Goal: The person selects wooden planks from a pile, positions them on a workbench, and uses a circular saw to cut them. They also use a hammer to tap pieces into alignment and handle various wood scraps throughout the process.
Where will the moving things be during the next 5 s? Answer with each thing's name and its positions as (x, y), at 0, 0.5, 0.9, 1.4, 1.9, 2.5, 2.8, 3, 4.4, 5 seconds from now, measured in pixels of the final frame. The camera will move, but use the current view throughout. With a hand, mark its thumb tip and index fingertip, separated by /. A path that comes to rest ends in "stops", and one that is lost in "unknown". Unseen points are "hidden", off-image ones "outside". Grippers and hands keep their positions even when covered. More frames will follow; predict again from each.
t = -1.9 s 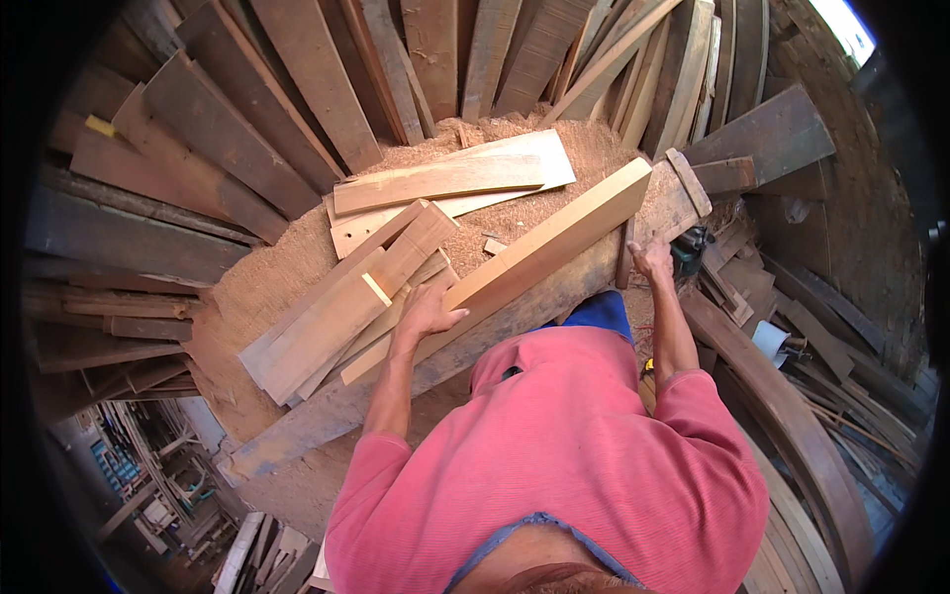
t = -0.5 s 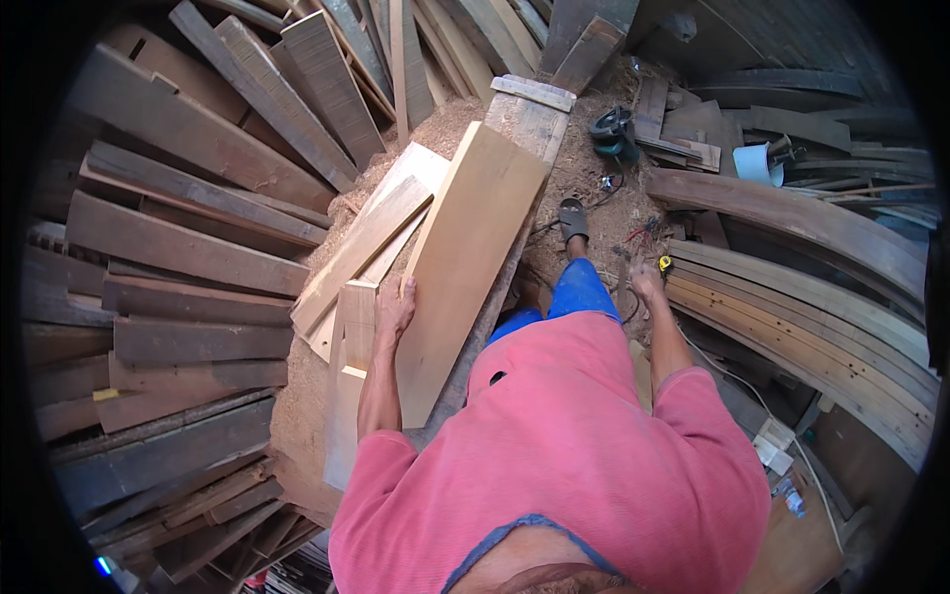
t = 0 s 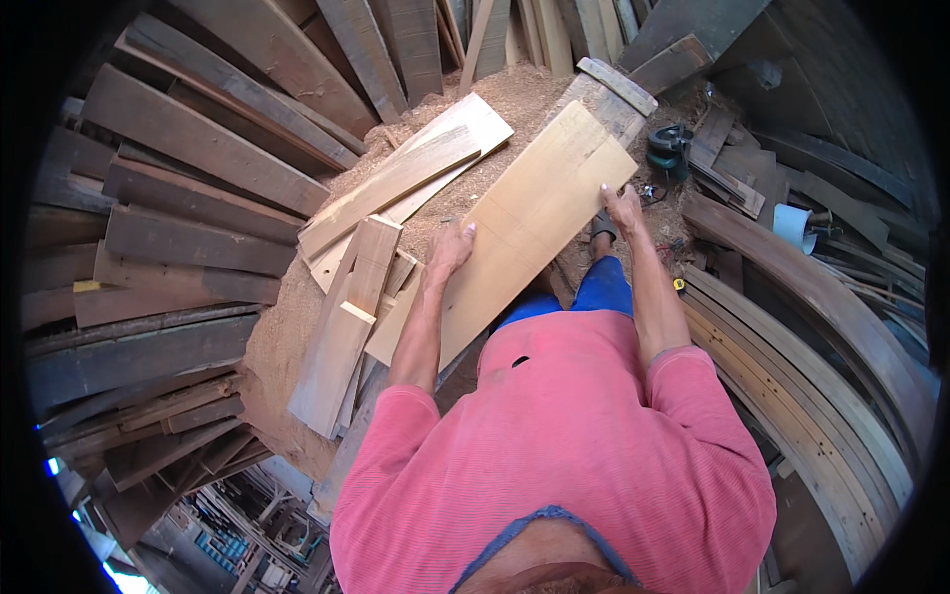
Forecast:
wide pale wooden plank: (512, 230) (516, 244) (530, 237) (578, 161) (602, 137) (609, 130) (612, 122) (602, 122) (612, 101) (597, 66)
left hand: (474, 229)/(459, 222) (434, 343)/(393, 356) (436, 347)/(423, 349) (490, 283)/(470, 287) (520, 263)/(503, 261) (529, 254)/(512, 254) (530, 241)/(507, 242) (526, 236)/(486, 235) (597, 200)/(575, 153) (587, 174)/(587, 113)
right hand: (605, 185)/(616, 183) (607, 188)/(603, 188) (628, 182)/(624, 179) (672, 124)/(685, 124) (679, 94)/(682, 96) (680, 85)/(680, 86) (679, 110)/(690, 111) (674, 166)/(671, 174) (668, 269)/(666, 276) (677, 253)/(678, 247)

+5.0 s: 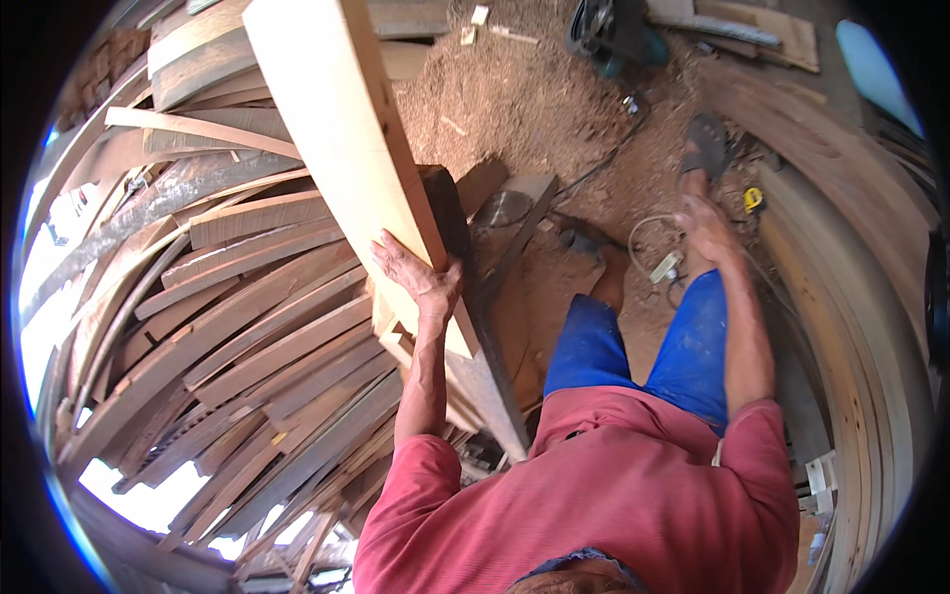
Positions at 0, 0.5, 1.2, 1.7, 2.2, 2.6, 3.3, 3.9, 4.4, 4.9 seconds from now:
wide pale wooden plank: (349, 148) (309, 153) (318, 135) (377, 151) (403, 137) (402, 154) (398, 205) (405, 202) (409, 215) (405, 211)
brown wooden T-square saw guide: (675, 12) (675, 12) (675, 12) (675, 12) outside hidden (293, 182) (380, 151) (364, 168) (357, 171)
left hand: (451, 260)/(378, 235) (443, 277)/(368, 250) (439, 278)/(373, 249) (461, 279)/(384, 245) (482, 263)/(405, 229) (483, 238)/(408, 207) (477, 231)/(403, 211) (474, 234)/(408, 213) (488, 252)/(443, 217) (487, 245)/(449, 214)
right hand: (682, 215)/(689, 194) (719, 246)/(717, 227) (725, 72)/(734, 49) (752, 35)/(745, 21) outside outside (445, 189)/(471, 200) (495, 182)/(507, 182) (444, 198)/(462, 180) (440, 183)/(455, 172)

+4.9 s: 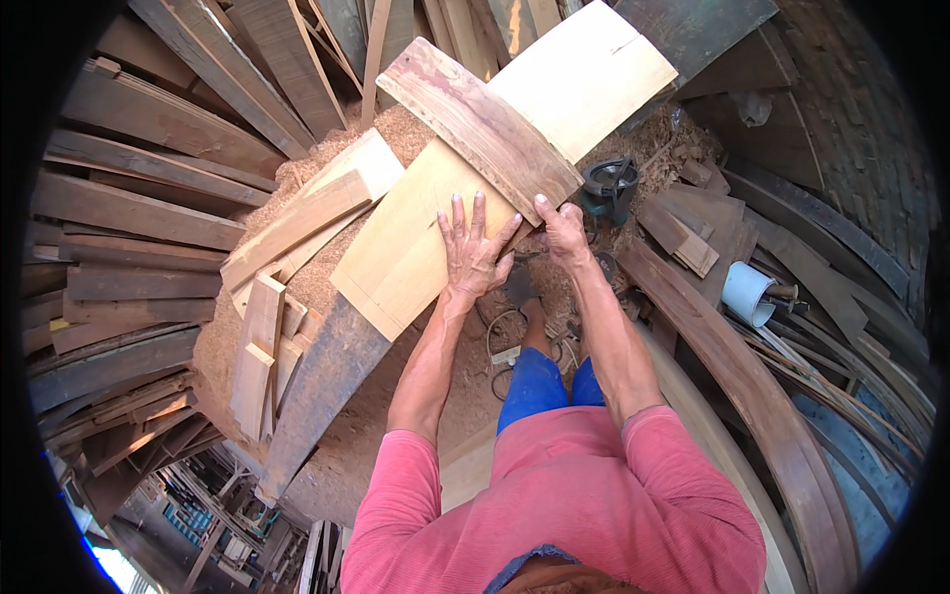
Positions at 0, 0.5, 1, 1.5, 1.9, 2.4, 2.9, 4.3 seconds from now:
wide pale wooden plank: (472, 187) (470, 185) (468, 185) (478, 184) (484, 184) (495, 196) (497, 197) (469, 189)
teal circular saw: (609, 187) (609, 187) (609, 187) (609, 187) (609, 187) (609, 187) (626, 193) (622, 238)
right hand: (538, 197)/(535, 197) (538, 197)/(534, 198) (535, 194)/(530, 196) (533, 196)/(529, 197) (595, 233)/(595, 235) (587, 229)/(588, 207) (611, 210)/(615, 201) (618, 293)/(622, 256)

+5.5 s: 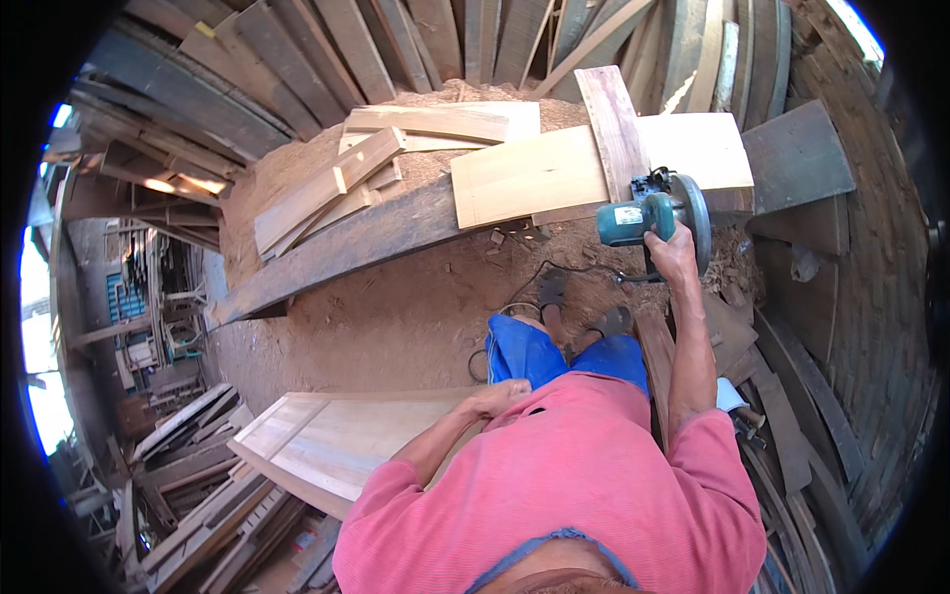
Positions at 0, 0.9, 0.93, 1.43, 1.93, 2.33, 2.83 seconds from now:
teal circular saw: (656, 218) (663, 217) (664, 217) (661, 212) (663, 210) (689, 246) (686, 239)
left hand: (532, 396)/(523, 402) (581, 253)/(578, 219) (577, 254)/(574, 217) (571, 233)/(585, 187) (571, 226)/(596, 209) (568, 225)/(595, 210) unknown
right hand: (649, 234)/(654, 230) (654, 231)/(658, 225) (654, 231)/(658, 226) (653, 250)/(659, 240) (659, 254)/(667, 244) (680, 283)/(688, 277) (678, 276)/(686, 268)

